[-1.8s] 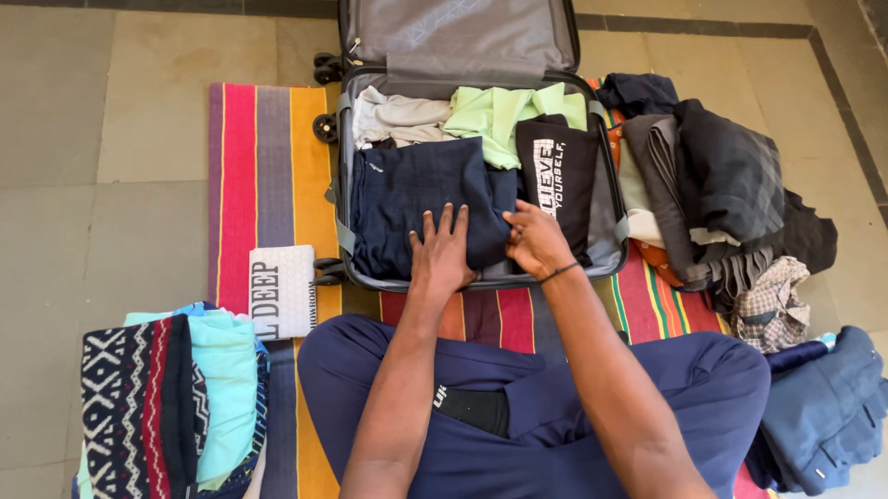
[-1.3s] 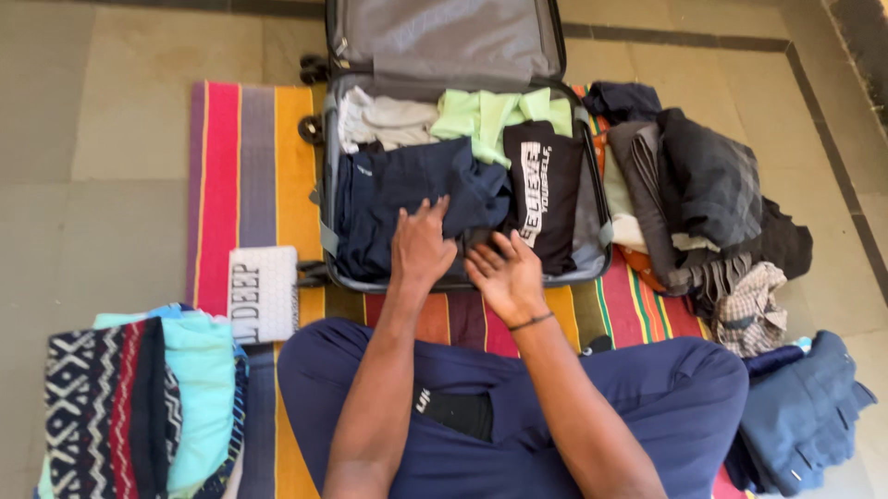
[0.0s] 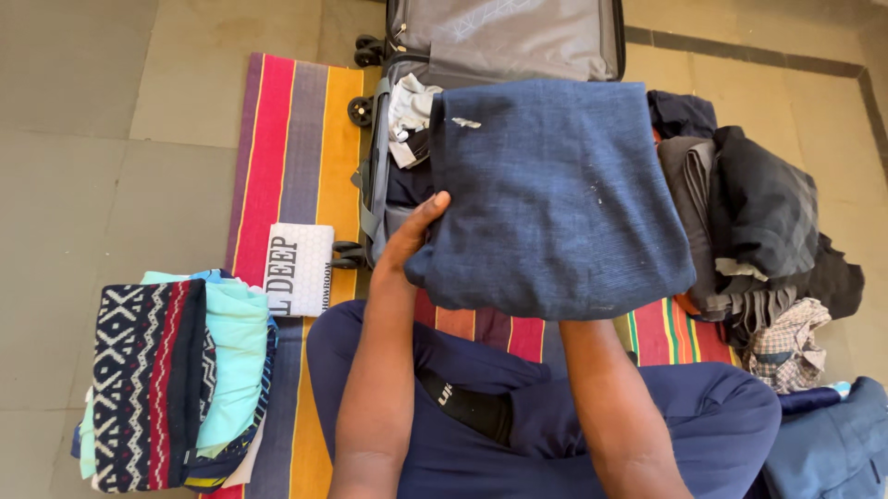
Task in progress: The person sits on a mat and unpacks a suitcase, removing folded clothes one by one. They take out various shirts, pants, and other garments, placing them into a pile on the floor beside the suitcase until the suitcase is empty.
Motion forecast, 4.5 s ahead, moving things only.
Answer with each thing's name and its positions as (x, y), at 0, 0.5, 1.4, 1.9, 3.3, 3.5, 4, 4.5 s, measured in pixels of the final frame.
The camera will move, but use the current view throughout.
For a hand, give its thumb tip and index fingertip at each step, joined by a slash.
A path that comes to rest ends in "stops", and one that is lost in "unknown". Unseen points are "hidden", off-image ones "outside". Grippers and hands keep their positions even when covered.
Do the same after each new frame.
folded navy blue trousers: (548, 197) (542, 198) (156, 357) (200, 356) (233, 317) stops
black T-shirt with white lettering: (581, 191) (581, 191) (581, 191) (581, 191) (580, 178) (589, 176) (586, 229) (495, 220)
left hand: (440, 195)/(462, 192) (429, 227)/(395, 163) outside (148, 454)/(38, 482) (578, 214)/(564, 209) (586, 194)/(582, 193) (568, 198)/(591, 203) (423, 319)/(444, 269)
right hand: (538, 198)/(540, 163) (520, 181)/(510, 146) (176, 275)/(144, 246) (201, 278)/(205, 235) (591, 206)/(606, 196) (602, 203)/(610, 190) (649, 188)/(611, 188) (523, 244)/(523, 198)

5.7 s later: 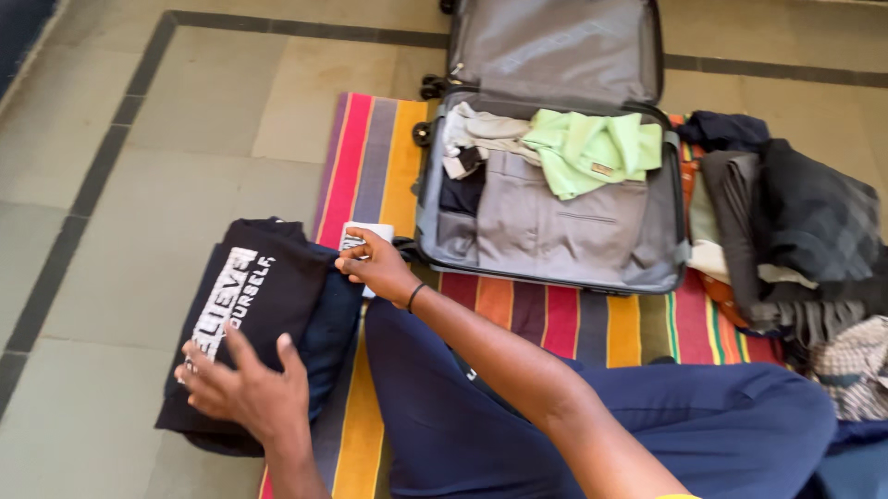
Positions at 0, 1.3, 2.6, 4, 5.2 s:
black T-shirt with white lettering: (247, 326) (268, 257) stops
light green collared shirt: (590, 150) (582, 135) (577, 130) (571, 141) (562, 179)
left hand: (285, 339)/(225, 326) (537, 203)/(524, 191) (536, 198)/(522, 187) (469, 165)/(545, 150) (554, 189)/(547, 150)
right hand: (339, 264)/(346, 231) (595, 163)/(596, 158) (564, 167)/(547, 154) (619, 91)/(615, 66) (577, 178)/(565, 166)

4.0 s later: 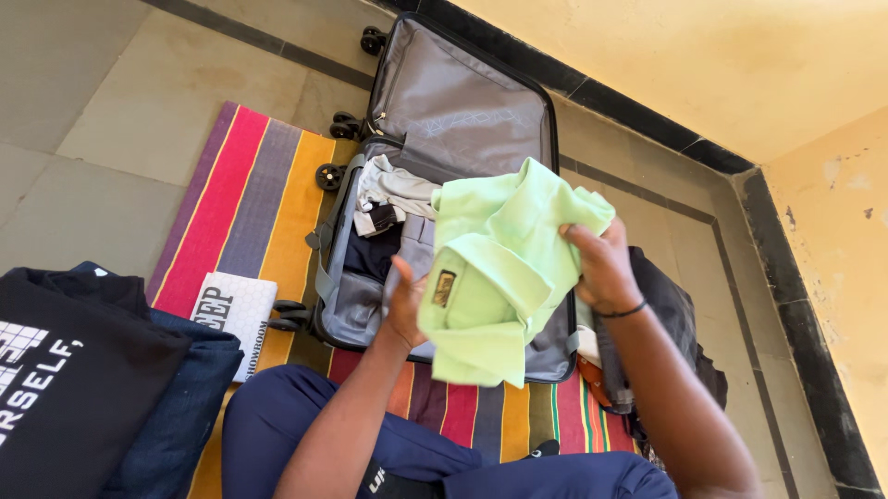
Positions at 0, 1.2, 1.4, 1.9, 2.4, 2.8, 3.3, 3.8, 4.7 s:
light green collared shirt: (506, 263) (481, 287) (490, 294) (460, 295) (466, 293) (449, 288) (468, 294) (464, 303) (472, 302)
left hand: (391, 257)/(470, 253) (473, 298)/(474, 257) (437, 285)/(420, 227) (418, 296)/(381, 259) (446, 313)/(449, 272) (438, 290)/(444, 281) (440, 293)/(439, 280) (439, 310)/(424, 280) (439, 312)/(419, 294)
right hand: (564, 235)/(563, 208) (495, 290)/(481, 269) (543, 294)/(523, 262) (513, 308)/(506, 292) (473, 290)/(481, 263) (432, 280)/(465, 251) (508, 282)/(495, 274) (522, 299)/(520, 294) (498, 325)/(528, 292)

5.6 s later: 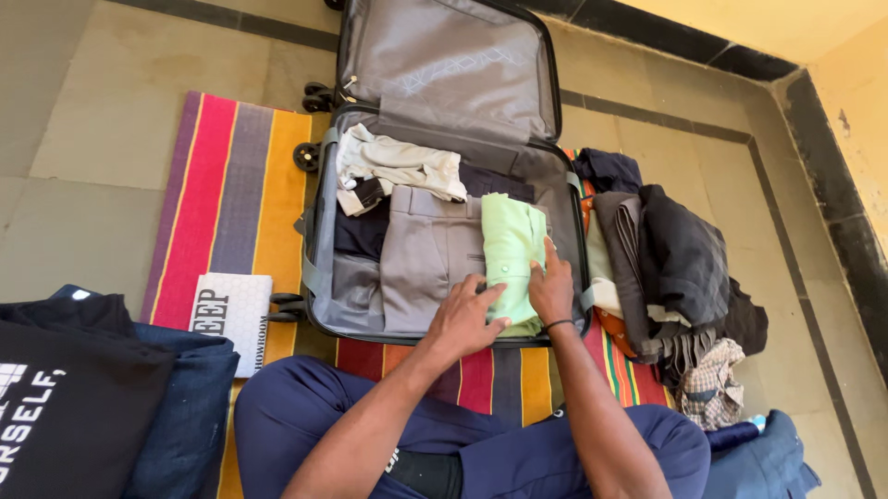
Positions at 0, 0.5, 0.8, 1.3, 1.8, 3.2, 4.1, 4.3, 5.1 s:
light green collared shirt: (515, 261) (520, 259) (517, 258) (381, 306) outside outside stops
folded light grey trousers: (437, 256) (437, 256) (437, 256) (437, 256) (437, 256) (437, 256) (449, 261) (457, 260) (458, 260)
left hand: (507, 323)/(504, 284) (513, 311)/(508, 293) (466, 261)/(468, 244) (386, 358)/(346, 306) outside (384, 322)/(365, 299) (426, 279)/(399, 257) (466, 308)/(445, 263) (439, 311)/(437, 284)
right hand: (536, 268)/(550, 239) (537, 255)/(533, 253) (549, 263)/(540, 248) (421, 323)/(419, 285) outside (478, 285)/(484, 269) (503, 281)/(490, 268) (511, 258)/(492, 245) (474, 250)/(455, 236)

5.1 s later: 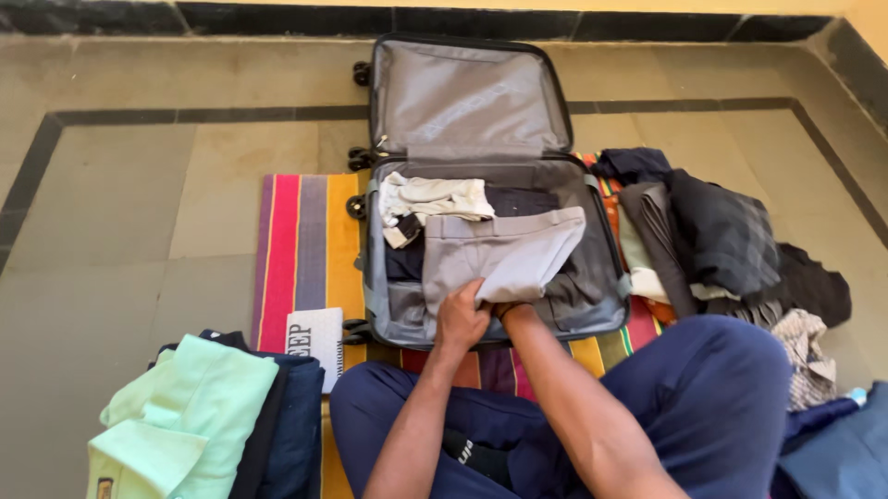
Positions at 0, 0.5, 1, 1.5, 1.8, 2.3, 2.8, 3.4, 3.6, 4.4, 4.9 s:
folded light grey trousers: (499, 256) (504, 265) (544, 275) (537, 270) (500, 272) (588, 240) (697, 264) (695, 250) stops
white T-shirt: (433, 201) (433, 201) (433, 201) (433, 201) (433, 201) (433, 201) (433, 201) (433, 201) (433, 201) (393, 194) (394, 225)
left hand: (487, 302)/(483, 278) (524, 292)/(535, 262) (572, 324)/(538, 281) (484, 274)/(488, 262) (462, 287)/(468, 268) (591, 253)/(588, 235) (684, 247)/(676, 241) (489, 264)/(488, 256) (399, 271)/(400, 264) (383, 248)/(389, 245) (388, 255)/(385, 254)
right hand: (517, 253)/(499, 244) (527, 266)/(505, 256) (588, 259)/(558, 239) unknown

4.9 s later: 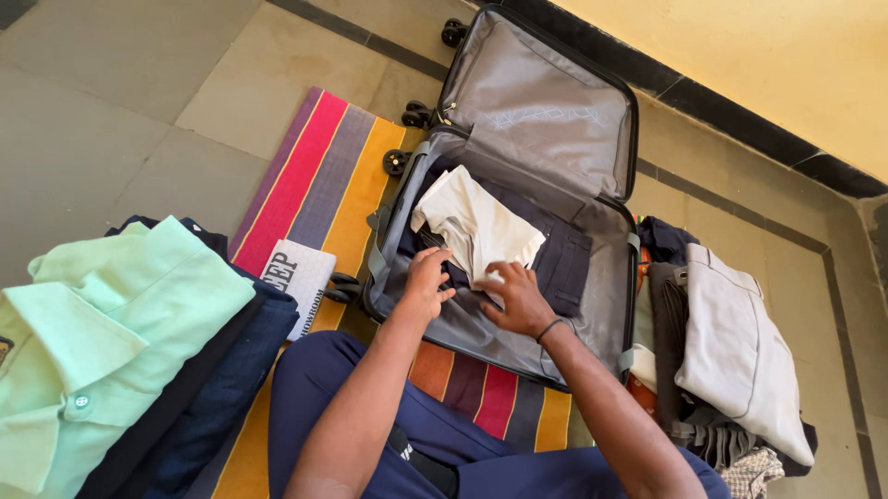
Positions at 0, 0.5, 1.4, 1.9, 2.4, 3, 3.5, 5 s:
white T-shirt: (476, 226) (485, 230) (488, 251) (509, 280) (540, 288) (618, 330) (670, 342) (778, 369)
left hand: (449, 250)/(442, 247) (432, 244)/(437, 240) (439, 249)/(441, 248) (475, 276)/(465, 262) (554, 333)/(567, 288) (637, 425)/(660, 380) (652, 363)/(627, 323) (439, 324)/(425, 303)
right hand: (489, 305)/(476, 281) (445, 288)/(431, 249) (538, 250)/(532, 245) (545, 301)/(531, 294) (576, 294)/(548, 283) (681, 330)/(624, 285) (764, 347)/(718, 301) (585, 318)/(595, 293)

